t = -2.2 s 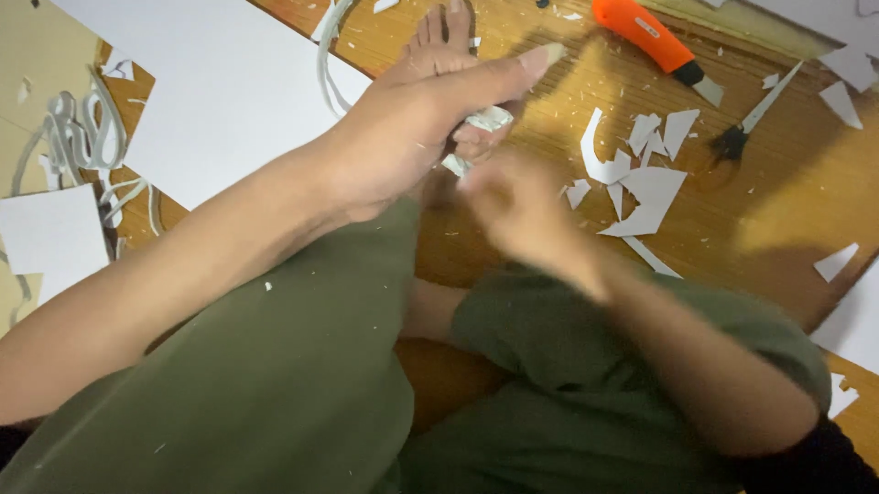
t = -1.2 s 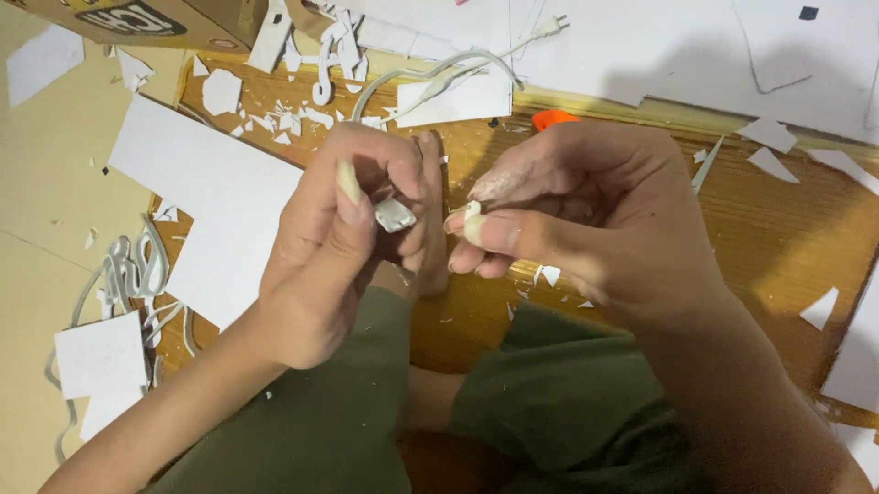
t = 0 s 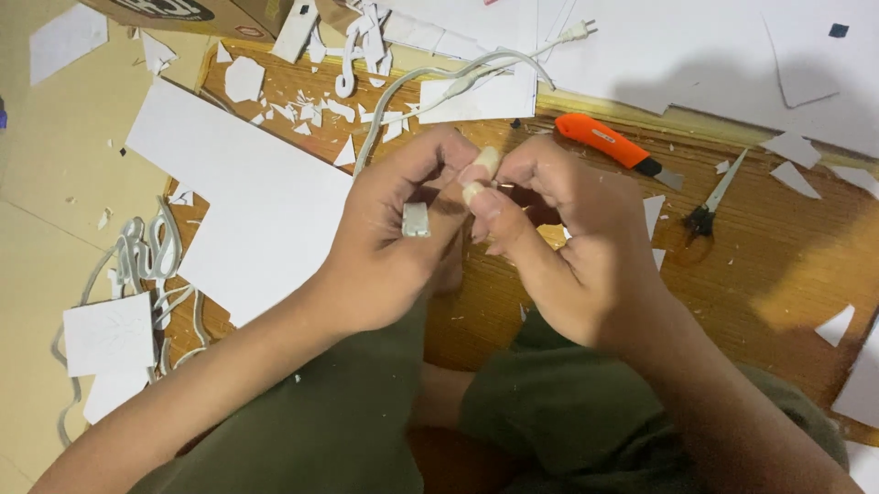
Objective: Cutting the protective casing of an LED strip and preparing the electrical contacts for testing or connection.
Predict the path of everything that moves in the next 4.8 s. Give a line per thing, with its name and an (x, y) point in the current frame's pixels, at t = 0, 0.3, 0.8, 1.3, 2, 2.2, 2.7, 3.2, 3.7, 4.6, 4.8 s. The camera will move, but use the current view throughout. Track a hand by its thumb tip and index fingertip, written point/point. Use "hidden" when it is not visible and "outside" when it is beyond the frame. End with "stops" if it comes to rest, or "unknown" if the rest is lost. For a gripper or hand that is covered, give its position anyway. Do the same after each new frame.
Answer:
white LED strip: (363, 154) (350, 168) (358, 163) (367, 161) (368, 169) (365, 172) (365, 175) (357, 176) stops
small two-pin connector: (518, 187) (534, 180) (563, 168) (524, 213) (523, 257) (518, 254) (515, 246) (517, 236) (518, 233) (511, 228) (504, 236)
left hand: (478, 183)/(483, 194) (469, 180)/(476, 186) (446, 178)/(480, 198) (448, 194)/(472, 233) (474, 209)/(457, 264) (480, 210)/(497, 274) (481, 208)/(508, 268) (481, 203)/(447, 261) (481, 200)/(440, 257) (475, 196)/(444, 260) (478, 199)/(449, 266)
right hand: (478, 209)/(484, 193) (497, 180)/(487, 194) (583, 151)/(562, 183) (550, 218)/(547, 238) (538, 255)/(558, 285) (536, 248)/(544, 276) (534, 245)/(540, 275) (533, 239)/(541, 259) (536, 227)/(542, 257) (529, 217)/(520, 271) (523, 223)/(512, 268)

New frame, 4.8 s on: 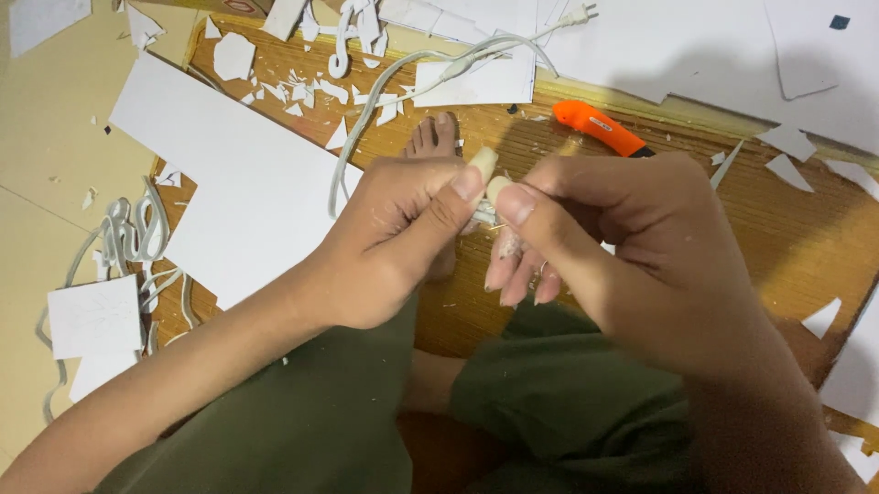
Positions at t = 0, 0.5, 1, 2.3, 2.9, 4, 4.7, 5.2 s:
white LED strip: (345, 151) (351, 148) (353, 152) (314, 160) (296, 169) (332, 142) (311, 143) (301, 146)
small two-pin connector: (499, 218) (515, 207) (498, 208) (499, 209) (509, 210) (495, 213) (486, 228) (480, 247)
left hand: (472, 180)/(443, 250) (455, 176)/(434, 247) (469, 177)/(483, 250) (450, 187)/(422, 254) (461, 190)/(410, 266) (455, 197)/(490, 224) (450, 219)/(463, 250) (428, 229)/(436, 260)
right hand: (518, 205)/(507, 252) (537, 195)/(521, 242) (514, 201)/(517, 252) (516, 211)/(528, 237) (518, 213)/(532, 248) (517, 216)/(517, 249) (501, 234)/(523, 292) (496, 271)/(481, 278)

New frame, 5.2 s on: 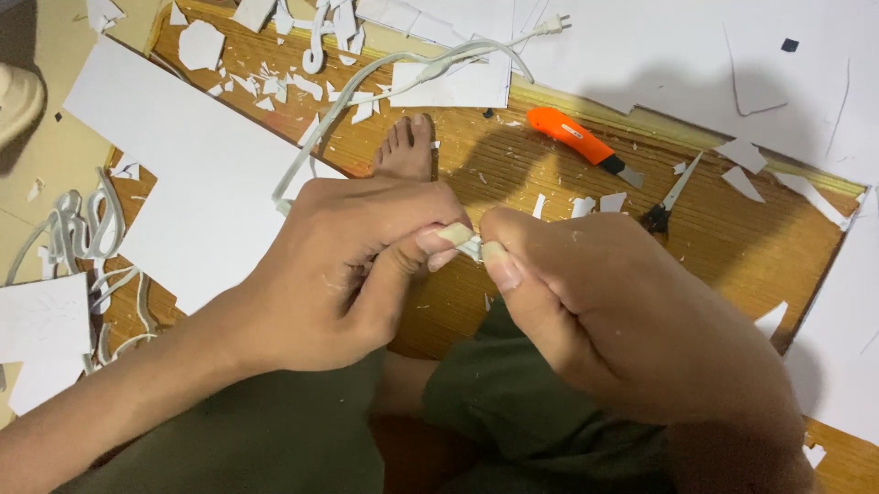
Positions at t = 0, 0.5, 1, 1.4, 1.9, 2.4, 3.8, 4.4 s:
white LED strip: (310, 144) (279, 139) (302, 151) (302, 152) (293, 148) (297, 149) (293, 154) (289, 151)
small two-pin connector: (482, 252) (493, 244) (505, 236) (506, 244) (511, 258) (507, 246) (482, 209) (476, 214)
left hand: (431, 234)/(438, 263) (420, 236)/(427, 264) (441, 224)/(417, 273) (445, 231)/(421, 278) (438, 248)/(424, 282) (443, 234)/(434, 271) (432, 211)/(430, 249) (429, 215)/(426, 249)
right hand: (498, 277)/(481, 282) (493, 275)/(499, 276) (516, 269)/(501, 285) (507, 281)/(488, 293) (514, 293)/(517, 305) (521, 269)/(531, 320) (492, 203)/(504, 270) (484, 212)/(503, 272)

